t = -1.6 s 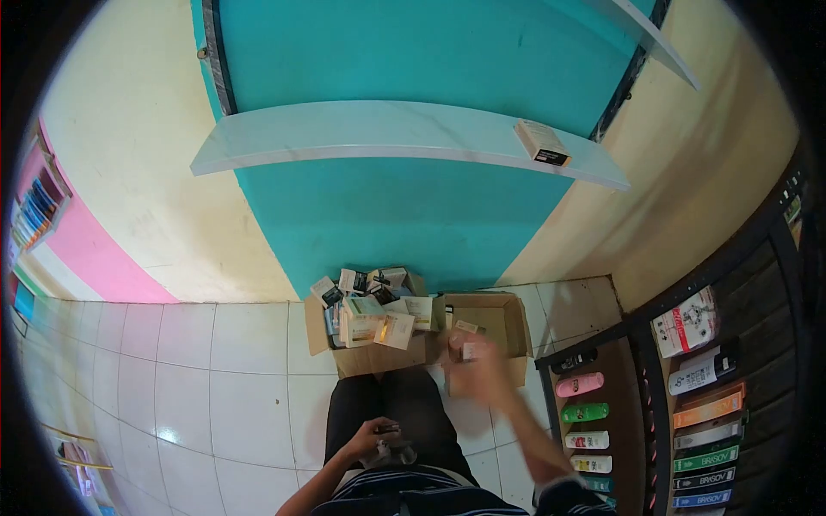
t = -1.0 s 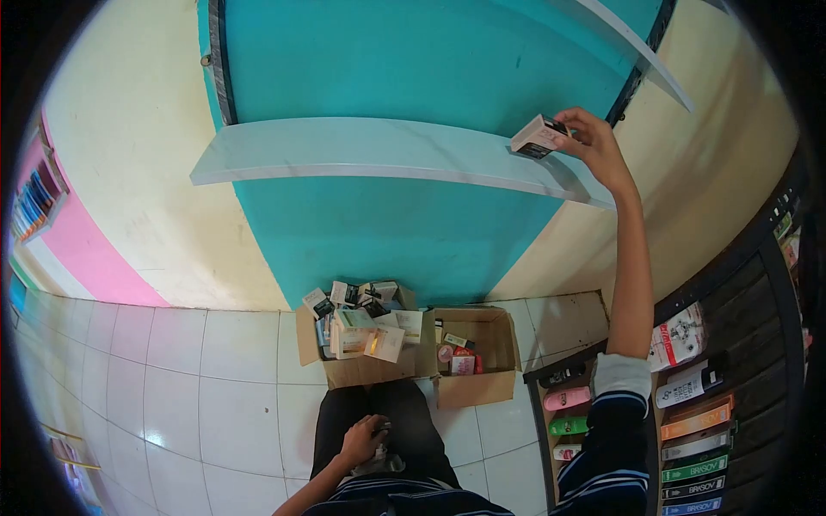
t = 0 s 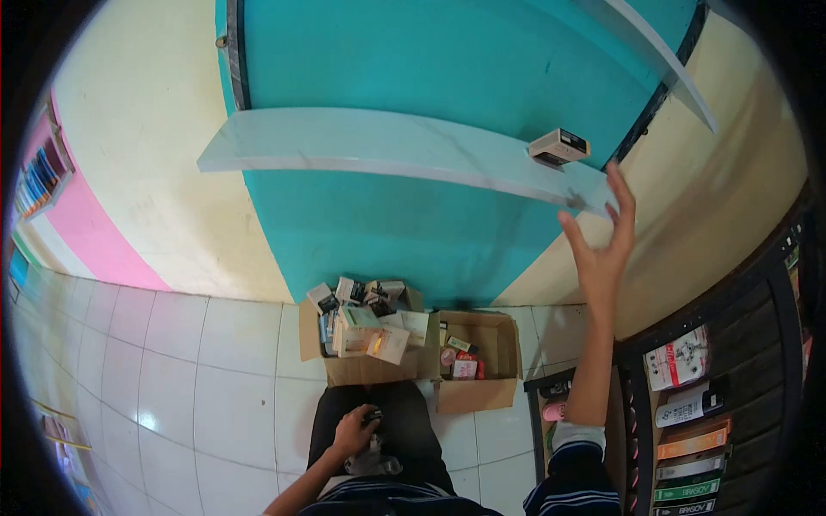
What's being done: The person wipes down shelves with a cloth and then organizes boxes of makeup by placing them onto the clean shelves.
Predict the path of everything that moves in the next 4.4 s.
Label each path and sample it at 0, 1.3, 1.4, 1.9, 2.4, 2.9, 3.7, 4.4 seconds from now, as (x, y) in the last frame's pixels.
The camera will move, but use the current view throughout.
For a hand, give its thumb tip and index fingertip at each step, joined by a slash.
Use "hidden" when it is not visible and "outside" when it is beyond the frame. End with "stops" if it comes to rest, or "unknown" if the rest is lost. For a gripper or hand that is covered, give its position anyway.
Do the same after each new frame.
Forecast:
pink and black PIXY box: (372, 417) (377, 422) (378, 423) (378, 423) (378, 422) (374, 420) (403, 398) (619, 196)
left hand: (378, 423)/(377, 410) (383, 428)/(382, 416) (383, 428)/(382, 416) (383, 428)/(381, 416) (382, 428)/(380, 416) (379, 426)/(378, 413) (386, 414)/(386, 404) (418, 398)/(420, 372)
right hand: (574, 194)/(612, 156) (591, 135)/(589, 127) (583, 128)/(577, 122) (572, 134)/(569, 117) (572, 137)/(571, 118) (589, 148)/(596, 126) (411, 395)/(412, 382) (620, 211)/(632, 172)

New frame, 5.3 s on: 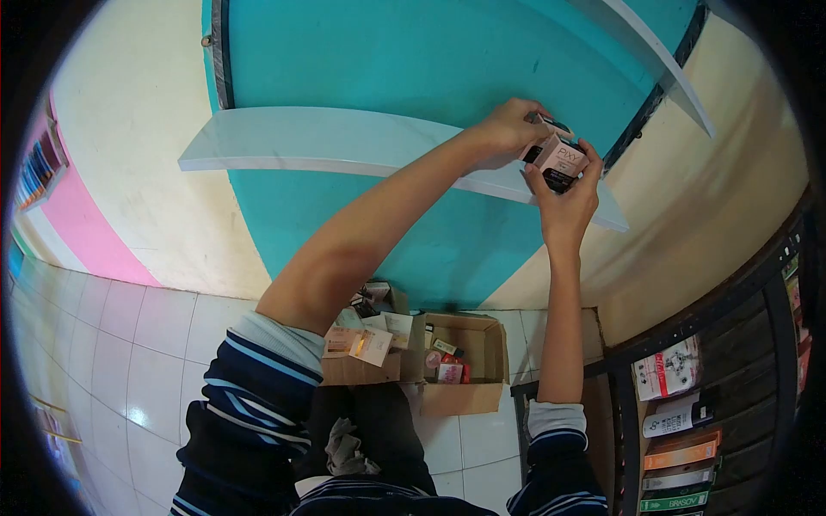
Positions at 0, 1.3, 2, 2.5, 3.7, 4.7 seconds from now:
left hand: (553, 133)/(550, 121) (544, 140)/(538, 124) (539, 154)/(539, 129) (530, 158)/(535, 128) (546, 150)/(540, 132) (313, 363)/(312, 345)
right hand: (531, 168)/(581, 143) (531, 171)/(593, 154) (532, 175)/(595, 158) (533, 173)/(591, 157) (534, 177)/(595, 162) (378, 324)/(384, 308)

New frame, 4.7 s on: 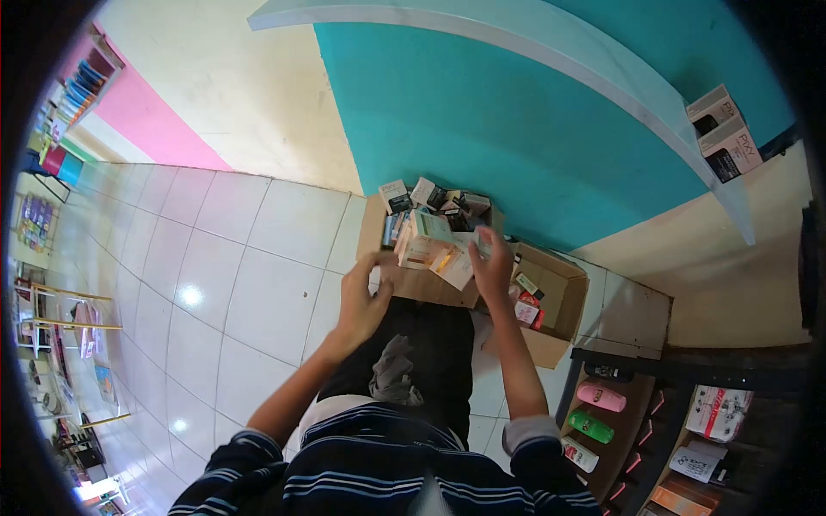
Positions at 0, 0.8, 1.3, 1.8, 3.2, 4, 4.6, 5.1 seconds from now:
pink and black PIXY box: hidden (488, 202) (622, 268) (764, 190) (760, 148) stops
pink and black PIXY box: hidden (487, 234) (465, 284) (437, 289) (498, 273) (755, 193) (750, 186) (750, 187)
left hand: (391, 277)/(394, 256) (462, 247)/(450, 214) (460, 266)/(469, 232) (436, 281)/(443, 243) (485, 248)/(508, 228) (546, 317)/(550, 267) (507, 292)/(515, 254) (504, 288)/(513, 251)
right hand: (474, 244)/(484, 228) (498, 236)/(516, 203) (625, 277)/(632, 252) (765, 198)/(758, 154) (769, 260)/(790, 243) (752, 189)/(769, 208) (736, 175)/(763, 202) (743, 179)/(766, 203)

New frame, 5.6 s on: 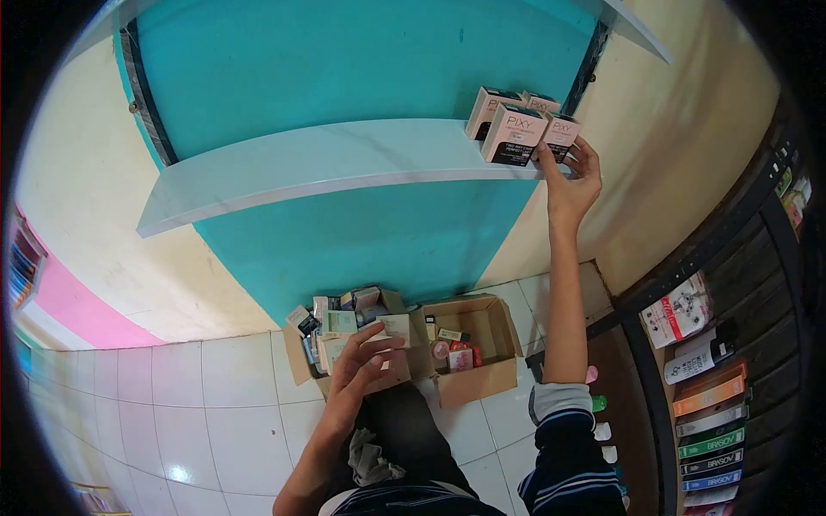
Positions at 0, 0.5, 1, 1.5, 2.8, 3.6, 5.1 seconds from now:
pink and black PIXY box: hidden hidden hidden hidden hidden (378, 285) (625, 191)
left hand: (381, 357)/(382, 325) (423, 158)/(429, 99) (488, 110)/(494, 85) (490, 107)/(491, 80) (289, 280)/(265, 255) (320, 311)/(325, 299) (377, 355)/(365, 335)
right hand: (539, 144)/(571, 140) (607, 119)/(611, 107) (554, 108)/(529, 84) (549, 110)/(528, 88) (547, 289)/(551, 281) (382, 285)/(381, 277) (626, 191)/(635, 172)

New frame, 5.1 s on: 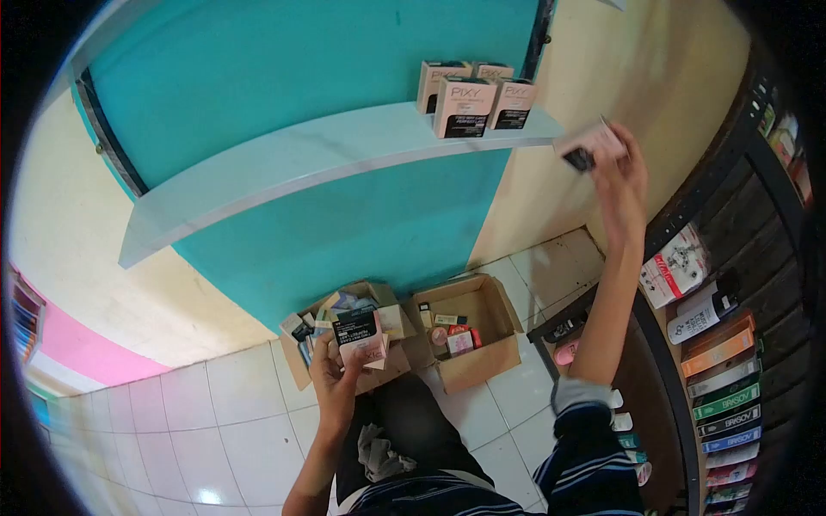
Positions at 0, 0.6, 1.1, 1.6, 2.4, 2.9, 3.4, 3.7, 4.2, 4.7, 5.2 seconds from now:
pink and black PIXY box: (590, 146) (536, 87) stops
pink and black PIXY box: (359, 335) (344, 343) (350, 344) (399, 308) (553, 105) (551, 102) (550, 110) (551, 106) hidden hidden hidden
pink and black PIXY box: (296, 326) (296, 326) (296, 326) (296, 326) (296, 326) (296, 326) (296, 326) (296, 326) (291, 324) (368, 349) (394, 349)
left hand: (358, 350)/(346, 332) (346, 357)/(329, 339) (350, 356)/(333, 336) (396, 323)/(384, 297) (375, 359)/(369, 326) (373, 360)/(366, 329) (359, 367)/(348, 336) (338, 368)/(326, 345) (293, 328)/(282, 327) (318, 332)/(316, 320) (303, 334)/(305, 322)
right hand: (594, 147)/(602, 126) (541, 100)/(530, 66) (560, 108)/(553, 69) (458, 296)/(440, 272) (552, 123)/(551, 101) (538, 112)/(564, 80) (534, 119)/(562, 84) (547, 124)/(578, 96) (466, 277)/(484, 261) (361, 357)/(368, 342) (386, 354)/(396, 341)

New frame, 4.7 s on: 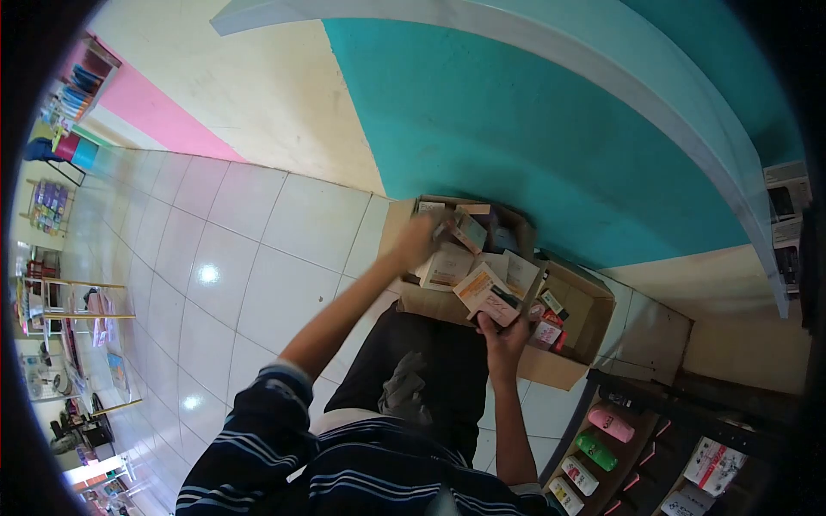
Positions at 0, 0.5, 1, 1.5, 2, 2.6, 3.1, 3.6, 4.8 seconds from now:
pink and black PIXY box: (494, 310) (515, 326) (523, 330) (489, 336) (560, 387) hidden (788, 181) (788, 195) (789, 202)
pink and black PIXY box: hidden hidden hidden (465, 311) (516, 347) (762, 105) (758, 102) (763, 118) (767, 132)
left hand: (448, 242)/(455, 227) (421, 221)/(431, 209) (420, 215)/(429, 199) (437, 342)/(463, 330) (513, 376)/(524, 304) (770, 127)/(747, 78) (770, 131)/(755, 87) (779, 141)/(765, 109) (453, 298)/(455, 269)
right hand: (483, 314)/(498, 300) (505, 325)/(521, 317) (516, 328)/(529, 317) (521, 332)/(503, 313) (586, 406)/(581, 350) unknown

